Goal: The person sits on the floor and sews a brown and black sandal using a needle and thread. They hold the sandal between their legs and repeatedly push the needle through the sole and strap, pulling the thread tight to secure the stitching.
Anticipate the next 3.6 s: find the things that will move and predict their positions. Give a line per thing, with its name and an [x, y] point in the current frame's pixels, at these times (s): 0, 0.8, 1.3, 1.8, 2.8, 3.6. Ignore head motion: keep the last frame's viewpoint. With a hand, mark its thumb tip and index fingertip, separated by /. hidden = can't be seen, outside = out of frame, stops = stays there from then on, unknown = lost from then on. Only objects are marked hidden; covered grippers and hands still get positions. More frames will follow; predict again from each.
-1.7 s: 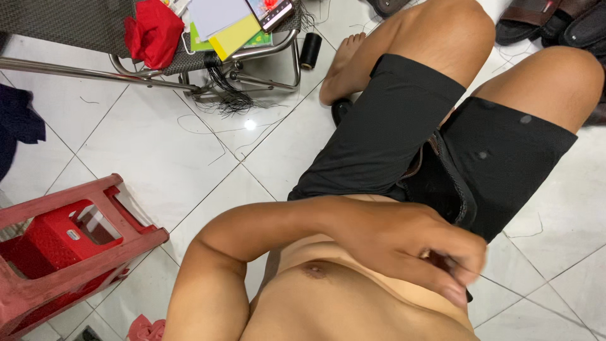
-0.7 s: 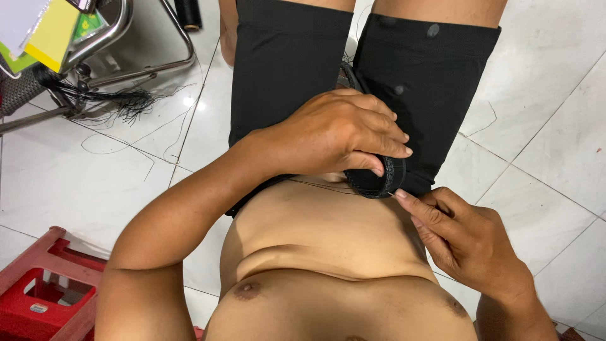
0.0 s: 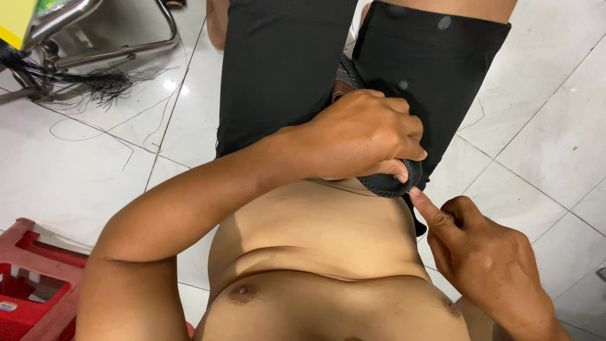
brown and black sandal: [386, 175] [388, 167] [388, 168] [385, 178] [354, 114] [374, 134]
wooden-handled sewing awl: [450, 216] [440, 216] [436, 214] [442, 209] hidden [428, 207]
black sewing thread: [339, 188] [339, 188] [339, 188] [339, 188] hidden [394, 194]
left hand: [402, 184]/[416, 163] [398, 180]/[414, 160] [401, 181]/[419, 159] [406, 182]/[396, 165] [402, 202]/[386, 179] [381, 205]/[382, 190]
right hand: [438, 231]/[418, 195] [435, 230]/[412, 207] [429, 230]/[406, 201] [440, 212]/[416, 200] [418, 211]/[416, 196] [415, 212]/[410, 197]

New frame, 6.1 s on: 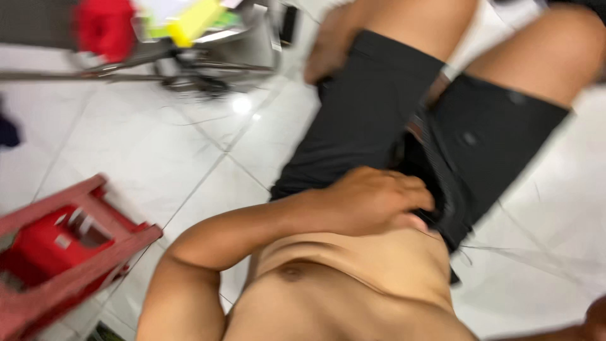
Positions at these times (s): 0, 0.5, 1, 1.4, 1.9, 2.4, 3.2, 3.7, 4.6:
brown and black sandal: [431, 166] [454, 169] [454, 169] [443, 164] [432, 172] [432, 172] [437, 214] [438, 209] [451, 163]
wooden-handled sewing awl: hidden [585, 309] [477, 257] [476, 260] [502, 275] [482, 246] hidden hidden [490, 249]
black sewing thread: [492, 249] [443, 234] [441, 232] [437, 231] [481, 223] [384, 185] hidden hidden [462, 238]
left hand: [424, 233]/[427, 216] [346, 148]/[344, 146] [422, 259]/[416, 254] [428, 232]/[411, 208] [398, 235]/[381, 218] [375, 153]/[387, 125] [457, 217]/[457, 204] [457, 208]/[470, 199] [459, 243]/[463, 246]
right hand: [593, 259]/[602, 259] outside [447, 243]/[451, 239] [439, 250]/[436, 242] [506, 290]/[486, 244] [482, 264]/[460, 231] [481, 258]/[465, 236] [467, 250]/[461, 231] [466, 257]/[463, 236]

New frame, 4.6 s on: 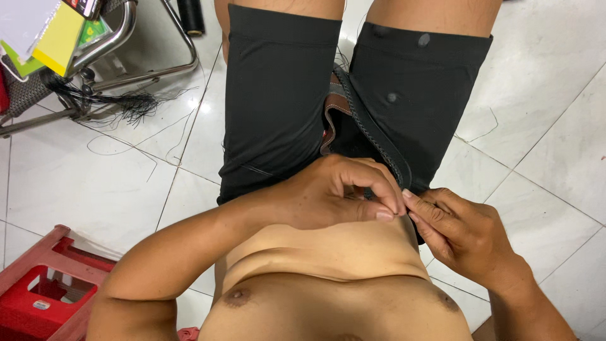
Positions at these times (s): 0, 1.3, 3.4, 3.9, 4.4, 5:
wooden-handled sewing awl: [436, 207] [443, 231] hidden hidden [433, 218] [427, 207]
black sewing thread: [398, 210] [406, 210] hidden [449, 184] [399, 200] [375, 222]
left hand: [390, 221]/[395, 222] [375, 213]/[370, 186] [374, 207]/[372, 195] [250, 137]/[252, 123] [361, 231]/[378, 215] [372, 206]/[343, 186]
right hand: [417, 219]/[407, 201] [429, 247]/[430, 222] unknown

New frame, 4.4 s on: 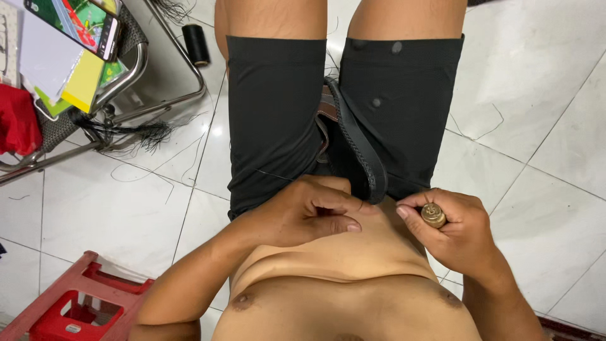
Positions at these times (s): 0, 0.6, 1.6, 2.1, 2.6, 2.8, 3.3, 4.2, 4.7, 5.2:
brown and black sandal: [352, 147] [357, 145] [352, 145] [364, 179] [339, 120] [342, 134] [345, 135] [353, 137] [348, 136] [343, 140]
wooden-handled sewing awl: [433, 214] [426, 204] [416, 194] [436, 202] [421, 192] [426, 194] [429, 195] [424, 196] [421, 197] [466, 216]
black sewing thread: [393, 197] [373, 220] [325, 186] [325, 186] [344, 189] [352, 191] [371, 194] [374, 187] [387, 191] [420, 196]
left hand: [358, 228]/[374, 212] [370, 206]/[341, 188] [336, 165]/[337, 141] [387, 171]/[364, 169] [380, 163]/[361, 173] [376, 201]/[356, 193] [371, 190]/[378, 189] [377, 206]/[367, 188] [386, 207]/[373, 179] [358, 205]/[362, 190]
right hand: [402, 214]/[404, 209] [395, 215]/[385, 210] [429, 211]/[394, 188] [441, 221]/[401, 188] [409, 205]/[393, 190] [412, 209]/[398, 191] [412, 209]/[398, 191] [414, 208]/[397, 192] [432, 209]/[413, 191] [436, 227]/[448, 209]

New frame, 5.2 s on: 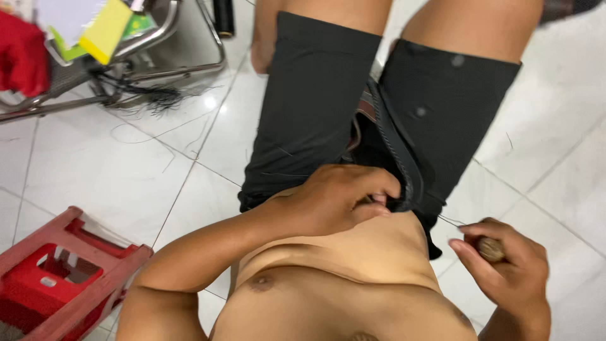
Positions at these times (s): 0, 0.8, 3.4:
brown and black sandal: [386, 150] [378, 153] [378, 165]
wooden-handled sewing awl: [488, 248] [464, 233] [485, 224]
black sewing thread: [447, 220] [422, 218] hidden
left hand: [387, 217]/[394, 203] [390, 215]/[387, 213] [380, 224]/[370, 200]
right hand: [454, 253]/[470, 237] [435, 236]/[436, 233] [437, 205]/[444, 184]

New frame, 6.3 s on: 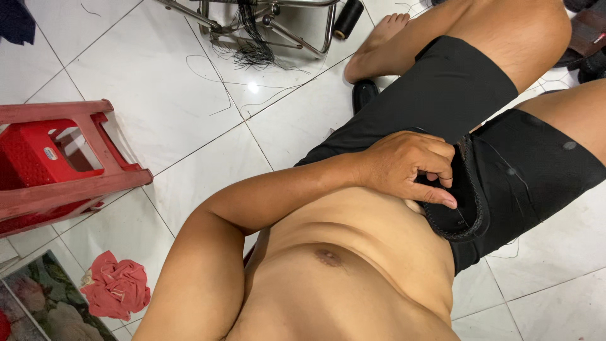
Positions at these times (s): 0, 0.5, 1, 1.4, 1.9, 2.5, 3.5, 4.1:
brown and black sandal: [457, 189] [459, 187] [462, 187] [458, 180] [456, 187] [465, 181] [516, 169] [514, 169]
wooden-handled sewing awl: hidden hidden hidden hidden [493, 200] [496, 232] [500, 272] [487, 278]
black sewing thread: [461, 218] [462, 216] hidden hidden hidden [413, 200] [428, 218] [428, 218]
left hand: [455, 208]/[445, 191] [455, 205]/[444, 189] [414, 168]/[405, 168] [444, 231]/[479, 207] [423, 227]/[418, 235] [391, 183]/[378, 203] [450, 216]/[493, 197] [485, 237]/[500, 220]

